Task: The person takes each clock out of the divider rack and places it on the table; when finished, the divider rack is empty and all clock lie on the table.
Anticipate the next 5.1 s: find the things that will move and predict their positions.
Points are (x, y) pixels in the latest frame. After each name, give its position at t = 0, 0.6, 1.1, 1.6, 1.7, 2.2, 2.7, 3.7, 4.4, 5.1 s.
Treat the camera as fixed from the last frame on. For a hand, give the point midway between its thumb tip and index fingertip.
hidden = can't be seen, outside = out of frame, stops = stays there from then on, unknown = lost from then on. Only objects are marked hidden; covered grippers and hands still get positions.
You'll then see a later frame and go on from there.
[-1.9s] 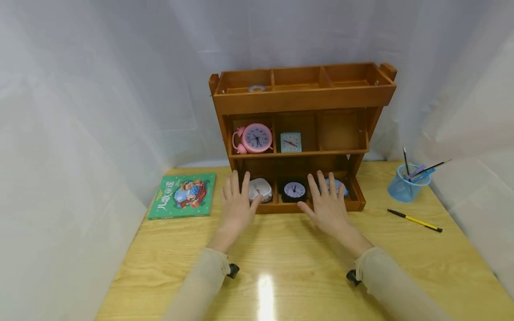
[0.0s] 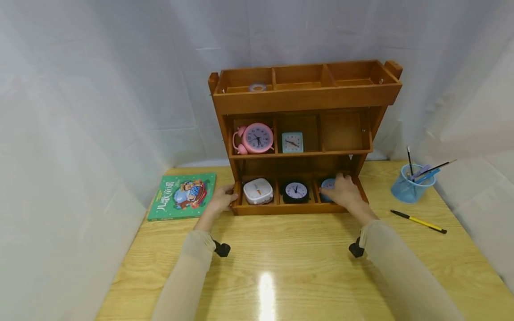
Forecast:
right hand: (320, 180) (318, 177) (317, 181) (314, 180) (312, 181) (322, 178) (326, 175) (326, 177) (335, 175) (332, 173)

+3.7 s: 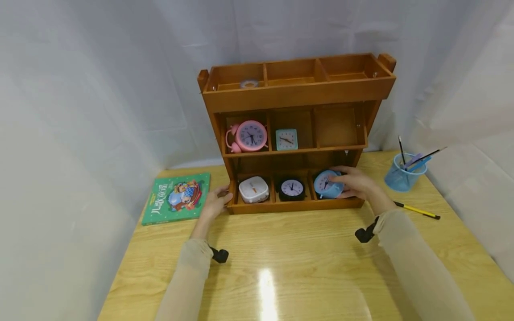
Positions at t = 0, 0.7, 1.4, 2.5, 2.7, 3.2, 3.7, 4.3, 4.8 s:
light blue round alarm clock: (328, 184) (335, 182) (331, 180) (268, 219) (260, 229) (247, 243) stops
right hand: (321, 173) (330, 170) (328, 168) (265, 207) (257, 216) (242, 230) (241, 230) (245, 227) (249, 221)

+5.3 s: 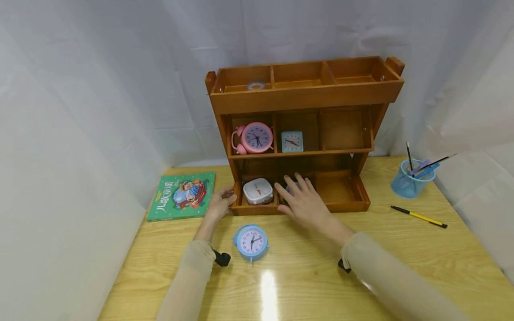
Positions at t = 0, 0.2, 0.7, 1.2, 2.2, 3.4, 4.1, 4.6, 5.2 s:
right hand: (270, 195) (274, 188) (276, 182) (278, 182) (278, 184) (288, 180) (285, 178) (285, 176) (290, 174)

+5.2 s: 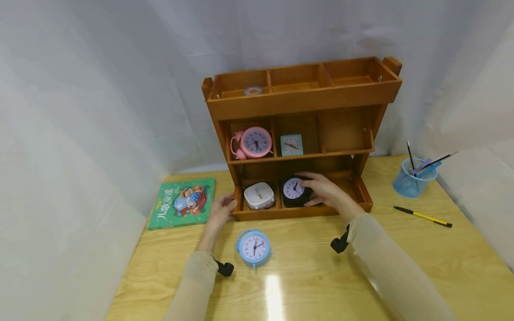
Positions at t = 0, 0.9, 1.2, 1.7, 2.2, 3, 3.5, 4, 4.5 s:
black twin-bell alarm clock: (296, 190) (299, 196) (298, 212) (296, 233) (294, 243) stops
right hand: (290, 177) (296, 184) (293, 195) (289, 216) (287, 228) (289, 227) (279, 214) (261, 204) (252, 196)

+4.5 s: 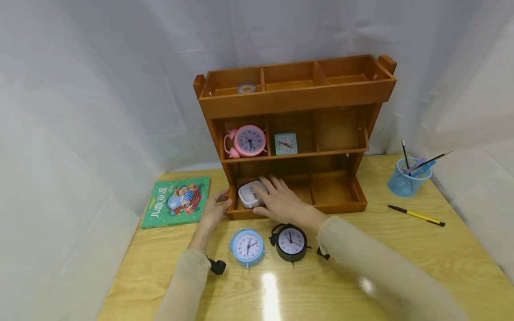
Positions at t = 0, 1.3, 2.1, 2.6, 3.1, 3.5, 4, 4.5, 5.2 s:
right hand: (246, 195) (240, 191) (238, 191) (239, 189) (243, 186) (243, 184) (241, 182) (242, 181) (259, 174)

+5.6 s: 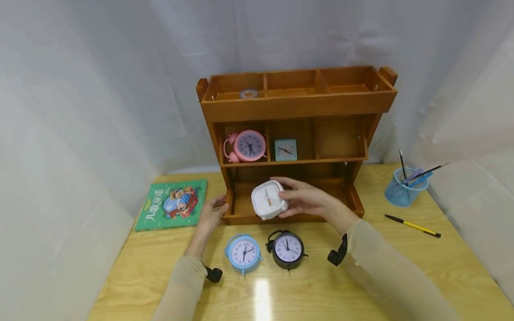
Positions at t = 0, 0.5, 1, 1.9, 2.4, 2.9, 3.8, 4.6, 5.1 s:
white rounded-square alarm clock: (269, 200) (307, 217) (323, 234) (329, 243) stops
right hand: (269, 186) (302, 202) (317, 218) (324, 228) (326, 227) (318, 209) (275, 156) (265, 146) (268, 146)

